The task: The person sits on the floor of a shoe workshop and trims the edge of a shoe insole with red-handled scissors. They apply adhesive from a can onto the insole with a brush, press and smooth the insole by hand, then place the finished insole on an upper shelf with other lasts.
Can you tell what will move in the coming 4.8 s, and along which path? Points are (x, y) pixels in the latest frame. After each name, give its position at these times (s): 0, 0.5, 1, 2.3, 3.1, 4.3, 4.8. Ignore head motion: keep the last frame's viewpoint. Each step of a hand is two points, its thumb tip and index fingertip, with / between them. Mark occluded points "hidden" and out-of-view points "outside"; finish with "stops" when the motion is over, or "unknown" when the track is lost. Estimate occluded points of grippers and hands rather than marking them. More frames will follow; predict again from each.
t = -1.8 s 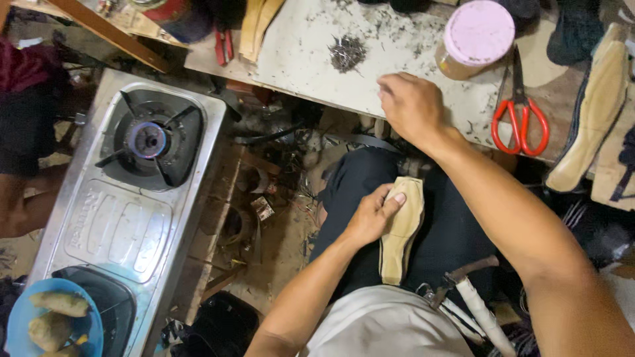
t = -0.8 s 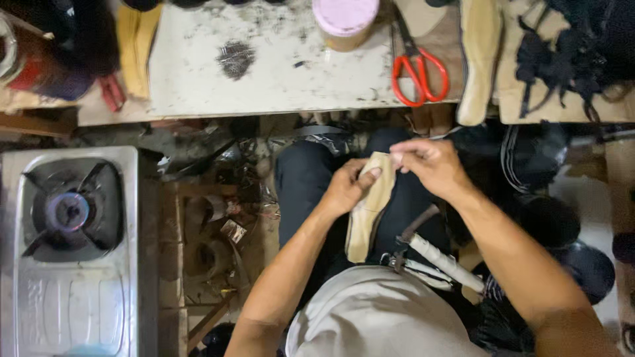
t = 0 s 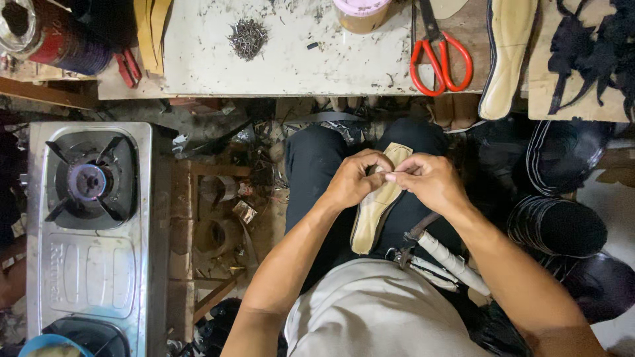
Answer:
wooden shoe last with tan insole attached: (379, 200) (379, 201) (376, 200) (373, 195) (317, 215) (335, 240) (340, 243)
hammer with white wrapped handle: (443, 256) (438, 249) (426, 204) (346, 78) (357, 91) stops
red-handled scissors: (436, 44) (436, 44) (436, 44) (436, 44) (433, 44) (379, 228) (378, 228)
left hand: (384, 179)/(389, 168) (383, 178)/(385, 174) (384, 176)/(385, 168) (390, 192)/(371, 143) (295, 173)/(303, 166) (295, 195)/(311, 183) (303, 201)/(318, 185)
right hand: (390, 176)/(397, 173) (429, 259)/(434, 223) (422, 217)/(425, 198) (354, 100)/(346, 72) (436, 73)/(449, 36) (375, 243)/(389, 229) (380, 237)/(386, 219)

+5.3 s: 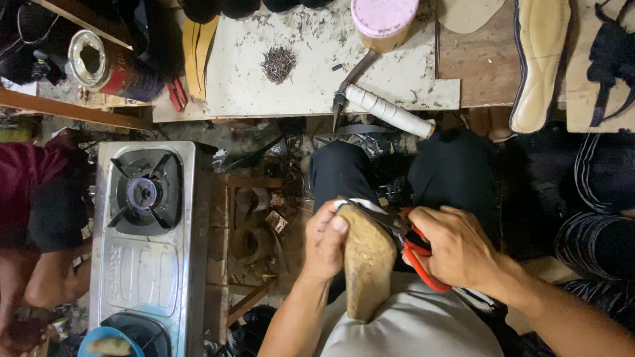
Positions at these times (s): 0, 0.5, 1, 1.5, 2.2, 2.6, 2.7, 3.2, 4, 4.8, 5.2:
wooden shoe last with tan insole attached: (366, 260) (376, 261) (320, 226) (273, 215) (274, 241) (266, 220) (266, 211) (264, 217) (342, 210) outside outside
red-handled scissors: (407, 238) (424, 208) (446, 196) (411, 239) (415, 253) (418, 239) (410, 237) (405, 209) (471, 69) stops
left hand: (337, 218)/(352, 204) (370, 220)/(382, 197) (382, 241)/(375, 189) (336, 226)/(328, 197) (344, 258)/(340, 229) (324, 238)/(320, 204) (318, 227)/(316, 197) (327, 227)/(317, 198) (324, 175)/(307, 146) (357, 181)/(346, 156) (352, 177)/(349, 160)
right hand: (407, 246)/(410, 225) (405, 238)/(414, 217) (404, 208)/(400, 199) (401, 256)/(414, 238) (419, 266)/(428, 253) (408, 261)/(419, 244) (401, 256)/(410, 237) (406, 222)/(426, 215) (394, 278)/(369, 204) outside outside

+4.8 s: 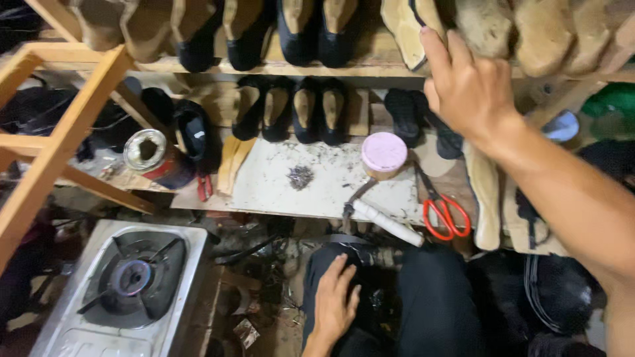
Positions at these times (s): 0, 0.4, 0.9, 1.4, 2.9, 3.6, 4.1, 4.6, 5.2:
wooden shoe last with tan insole attached: (412, 28) (396, 15) (408, 41) (408, 41) hidden hidden hidden hidden hidden
pale wooden shoe last: (484, 28) (484, 28) (493, 32) (402, 287) (409, 299) (406, 298) (394, 294) (388, 291) (384, 288)
tan insole with black edging: (483, 193) (483, 193) (483, 193) (483, 193) (502, 211) (490, 286) (444, 294) (434, 290) (394, 287)
left hand: (357, 285)/(350, 261) (351, 282)/(349, 266) (354, 281)/(353, 267) (409, 314)/(385, 260) (376, 316)/(397, 278) (373, 312)/(394, 279) (366, 318)/(370, 273) (351, 308)/(339, 274) (350, 309)/(338, 272)
right hand: (433, 79)/(431, 33) (410, 77)/(402, 18) (509, 44)/(526, 15) (464, 284)/(467, 267) (533, 239)/(536, 231) (489, 330)/(475, 305) (407, 330)/(398, 312) (409, 311)/(398, 293) (366, 300)/(362, 285)

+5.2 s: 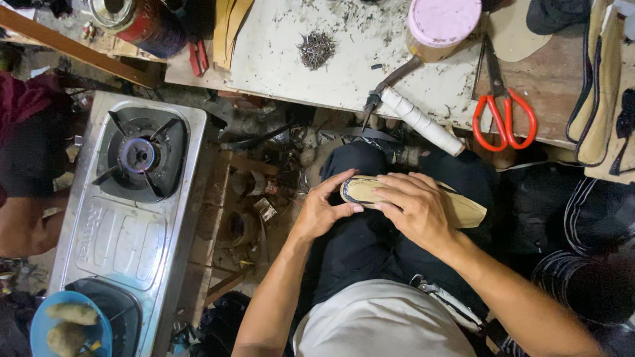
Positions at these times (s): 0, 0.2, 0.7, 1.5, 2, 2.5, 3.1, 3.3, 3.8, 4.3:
pale wooden shoe last: (402, 198) (402, 200) (405, 205) (401, 201) (397, 212) (411, 198) (408, 196) (409, 196) (404, 197) (404, 192)
tan insole with black edging: (415, 200) (415, 200) (414, 204) (399, 209) (404, 223) (415, 204) (415, 192) (416, 191) (405, 193) (403, 188)
left hand: (360, 212)/(353, 172) (361, 213)/(353, 172) (367, 201)/(358, 182) (342, 209)/(339, 191) (332, 218)/(332, 196) (358, 197)/(354, 182) (361, 188)/(358, 174) (363, 188)/(359, 173) stops
right hand: (378, 207)/(377, 191) (381, 207)/(378, 191) (391, 214)/(397, 187) (452, 217)/(473, 184) (444, 227)/(453, 209) (460, 207)/(469, 194) (403, 205)/(411, 194) (405, 206)/(413, 195) (392, 173)/(398, 157) (326, 66)/(327, 61)

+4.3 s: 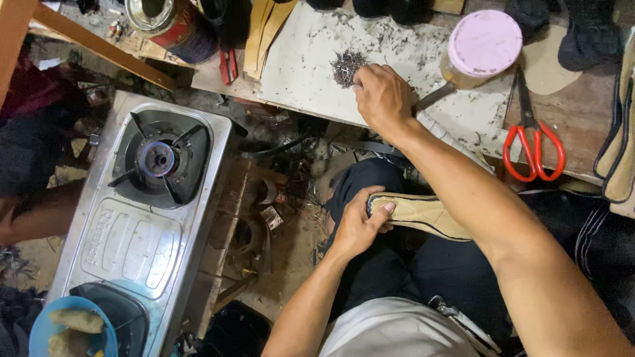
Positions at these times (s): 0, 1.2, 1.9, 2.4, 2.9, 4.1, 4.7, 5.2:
hammer with white wrapped handle: (437, 127) (437, 127) (437, 127) (437, 127) (437, 127) (437, 127) (437, 127) (443, 147)
pale wooden shoe last: (429, 218) (438, 215) stops
tan insole with black edging: (432, 215) (441, 212) (439, 209) (442, 204) (441, 204) (444, 205) (444, 208) (440, 210)
small metal nail: hidden (398, 101) (380, 188) (373, 192) (373, 191) (371, 194) (373, 204) hidden
left hand: (389, 206)/(385, 191) (395, 199)/(389, 184) (393, 198)/(388, 184) (392, 195)/(389, 182) (393, 194)/(389, 181) (391, 201)/(387, 181) (391, 204)/(386, 183) (395, 196)/(386, 180)
right hand: (357, 87)/(358, 82) (398, 102)/(409, 97) (385, 186)/(385, 183) (378, 190)/(381, 188) (377, 189)/(381, 186) (375, 192)/(382, 191) (379, 207)/(376, 193) (440, 168)/(446, 138)

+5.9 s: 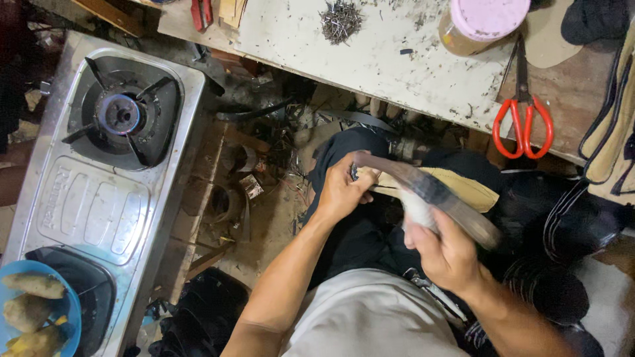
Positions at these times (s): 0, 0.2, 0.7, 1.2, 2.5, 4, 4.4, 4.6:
hammer with white wrapped handle: (419, 210) (396, 201) (415, 183) (441, 111) stops
pale wooden shoe last: (425, 188) (424, 188) (422, 191) (413, 191) (421, 254) (436, 273) (412, 250) (389, 227)
tan insole with black edging: (427, 185) (427, 185) (425, 186) (415, 192) (423, 248) (437, 263) (413, 245) (388, 224)
left hand: (374, 173)/(370, 156) (373, 175)/(370, 155) (376, 174)/(371, 157) (360, 186)/(356, 170) (422, 246)/(426, 223) (429, 278)/(434, 253) (409, 236)/(410, 221) (387, 193)/(389, 189)
right hand: (410, 223)/(408, 200) (398, 220)/(399, 200) (414, 196)/(421, 172) (452, 145)/(465, 115) (415, 260)/(441, 220) (441, 276)/(455, 247) (428, 227)/(437, 209) (417, 152)/(425, 131)

